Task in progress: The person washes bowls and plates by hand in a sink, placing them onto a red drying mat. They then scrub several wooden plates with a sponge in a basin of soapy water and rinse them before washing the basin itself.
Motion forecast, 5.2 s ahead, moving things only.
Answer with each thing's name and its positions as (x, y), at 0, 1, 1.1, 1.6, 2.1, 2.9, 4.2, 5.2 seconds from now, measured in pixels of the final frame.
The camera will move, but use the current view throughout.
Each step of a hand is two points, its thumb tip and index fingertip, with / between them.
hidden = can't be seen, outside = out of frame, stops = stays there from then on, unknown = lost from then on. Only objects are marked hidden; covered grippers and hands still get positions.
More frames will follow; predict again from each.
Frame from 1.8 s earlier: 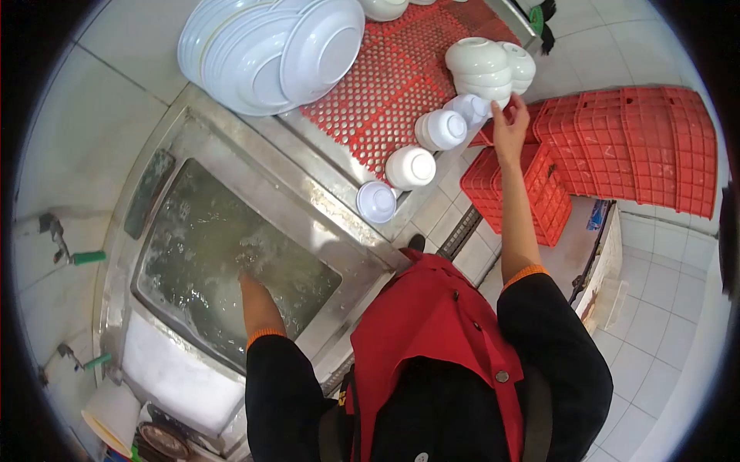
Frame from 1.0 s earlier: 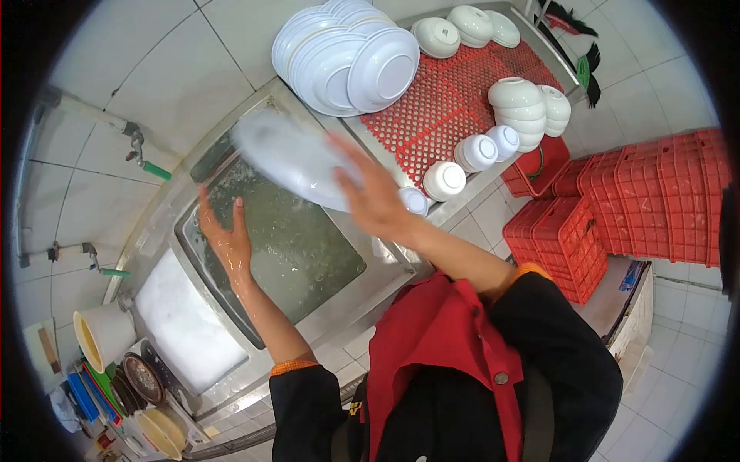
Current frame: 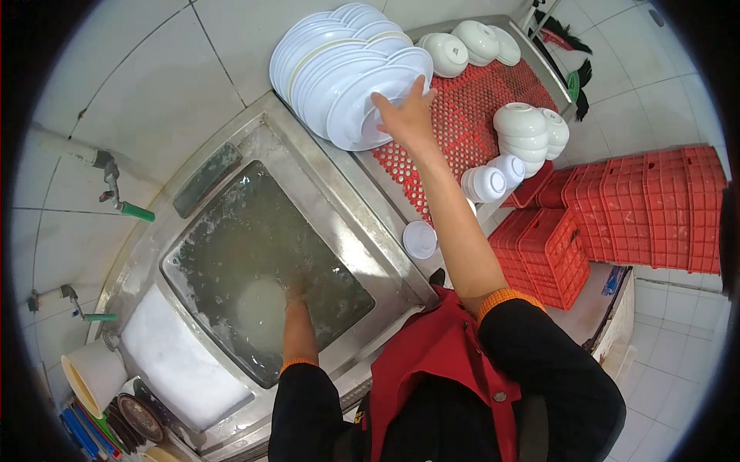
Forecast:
small cream bowl: hidden hidden hidden hidden (292, 282) (469, 205) (457, 212) (457, 212)
small pale blue saucer: hidden hidden hidden hidden (295, 319) (340, 259) (419, 238) (419, 238)
left hand: (303, 273)/(291, 265) (324, 282)/(314, 276) (323, 284)/(314, 278) (325, 289)/(317, 284) (279, 294)/(275, 278) (323, 247)/(332, 236) (258, 280)/(237, 283) (305, 268)/(297, 261)
right hand: (374, 96)/(424, 81) (475, 165)/(500, 136) (480, 164)/(505, 136) (428, 195)/(441, 161) (311, 294)/(303, 259) (459, 227)/(485, 213) (495, 229)/(507, 212) (453, 215)/(463, 195)

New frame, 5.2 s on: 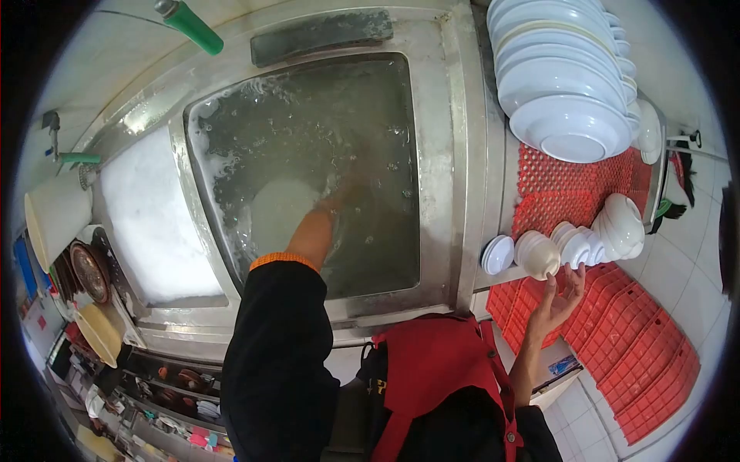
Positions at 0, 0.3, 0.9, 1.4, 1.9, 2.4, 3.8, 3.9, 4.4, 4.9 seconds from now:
small pale blue cup: hidden hidden (390, 207) (607, 264) (590, 252) stops
stack of pale blue plates: (287, 216) (287, 216) hidden hidden hidden hidden (318, 215) (321, 209) (323, 209) (291, 228)
left hand: (351, 185)/(345, 173) (363, 209)/(364, 197) (410, 221)/(414, 200) (448, 249)/(446, 228) (543, 276)/(562, 240) (549, 280)/(552, 256) (280, 216)/(288, 215) (282, 211)/(291, 210) (264, 206)/(269, 185) (282, 329)/(242, 286)
right hand: (554, 278)/(574, 270) (546, 288)/(564, 278) (393, 259)/(396, 222) (598, 267)/(624, 258) (589, 253)/(609, 233) (610, 293)/(622, 272) (337, 205)/(347, 182) (345, 203)/(355, 183) (356, 184)/(374, 176) (316, 173)/(287, 173)

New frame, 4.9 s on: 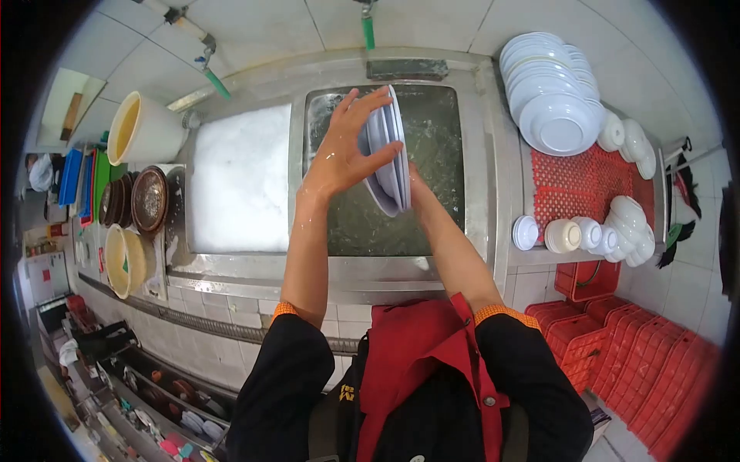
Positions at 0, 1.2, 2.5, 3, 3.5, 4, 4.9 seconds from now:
stack of pale blue plates: (387, 150) (395, 188) (384, 147) (388, 153) (402, 169) (411, 149) (578, 151)
left hand: (394, 148)/(391, 103) (416, 211)/(436, 156) (362, 162)/(342, 139) (320, 173)/(295, 115) (374, 84)/(405, 89) (363, 105)/(390, 93) (548, 148)/(541, 138)
right hand: (401, 137)/(375, 146) (420, 174)/(387, 166) (429, 161)/(430, 152) (430, 162)/(420, 146) (437, 177)/(425, 160) (472, 170)/(445, 165) (624, 158)/(606, 143)

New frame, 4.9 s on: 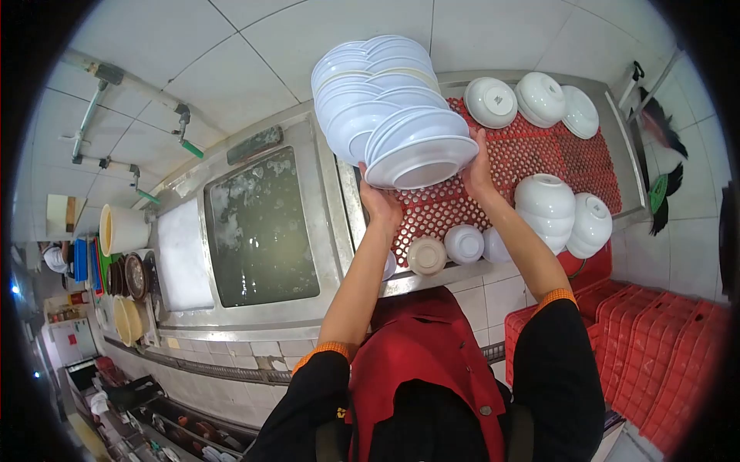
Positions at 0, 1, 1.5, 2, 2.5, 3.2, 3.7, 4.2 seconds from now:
stack of pale blue plates: (421, 152) (400, 173) (407, 171) stops
white ceramic bowl: hidden hidden hidden hidden hidden hidden (299, 246) (265, 252)
left hand: (363, 171)/(369, 160) (350, 189)/(357, 169) (357, 188)/(368, 172) (353, 189)/(348, 192) (300, 230)/(286, 222) (284, 266)/(278, 254) (289, 256)/(279, 244) (244, 236)/(268, 243)
right hand: (485, 131)/(459, 124) (461, 148)/(452, 138) (467, 151)/(462, 144) (460, 151)/(453, 149) (419, 181)/(435, 131) (375, 231)/(393, 202) (279, 256)/(282, 239) (256, 272)/(261, 257)

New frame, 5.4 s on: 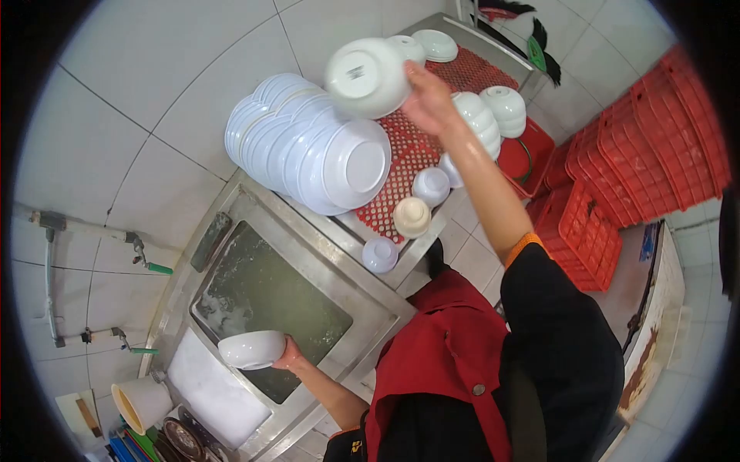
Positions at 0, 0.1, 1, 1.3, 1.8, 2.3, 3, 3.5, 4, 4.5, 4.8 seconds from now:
white ceramic bowl: (367, 77) (390, 62) (401, 53) stops
large white ceramic bowl: (252, 349) (255, 352) (342, 363) (327, 324) (426, 73) (490, 90) (497, 100) stops
pale blue plate: hidden hidden hidden hidden hidden hidden hidden hidden hidden (291, 332) (253, 345)
left hand: (258, 350)/(256, 337) (264, 350)/(261, 337) (349, 351)/(346, 337) (335, 320)/(332, 298) (400, 68)/(406, 66) (490, 67)/(473, 87) (491, 76)/(472, 71) (283, 292)/(271, 296) (295, 327)/(293, 332) (259, 326)/(263, 330) (219, 356)/(227, 352)
right hand: (407, 64)/(390, 59) (424, 46)/(410, 43) (361, 76)/(358, 66) (355, 76)/(353, 67) (430, 58)/(416, 44) (487, 70)/(489, 80) (501, 73)/(495, 79) (491, 67)/(484, 59) (371, 175)/(363, 165) (291, 326)/(285, 319) (274, 376)/(261, 365)

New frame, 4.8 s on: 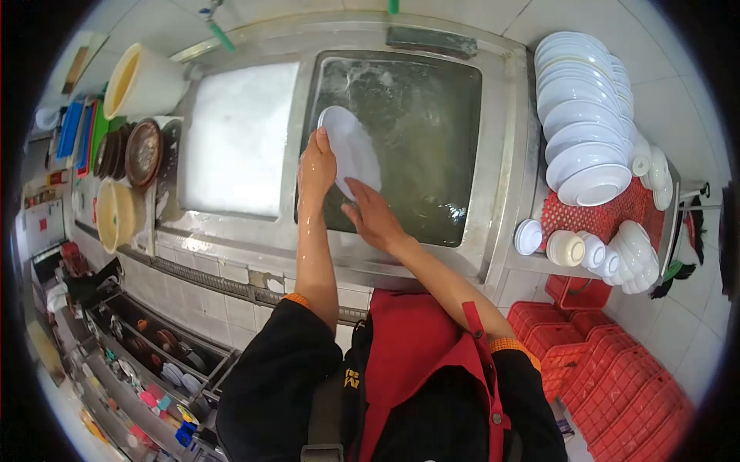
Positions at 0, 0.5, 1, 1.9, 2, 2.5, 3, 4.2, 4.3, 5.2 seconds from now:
pale blue plate: (349, 152) (359, 143) (410, 104) (617, 211) (612, 205) (602, 196) stops
left hand: (322, 129)/(323, 131) (298, 144)/(309, 141) (325, 137)/(352, 109) (611, 178)/(599, 169) (615, 180)/(604, 170) (581, 164)/(589, 144) (350, 133)/(332, 114) (365, 203)/(359, 204) (356, 201)/(352, 201) (234, 366)/(238, 363)
right hand: (349, 208)/(349, 184) (370, 184)/(364, 167) (500, 137)/(502, 108) (649, 217)/(645, 209) (643, 209)/(640, 200) (633, 186)/(641, 176) (547, 247)/(546, 246) (478, 255)/(487, 249) (478, 256)/(487, 250) (233, 257)/(229, 250)

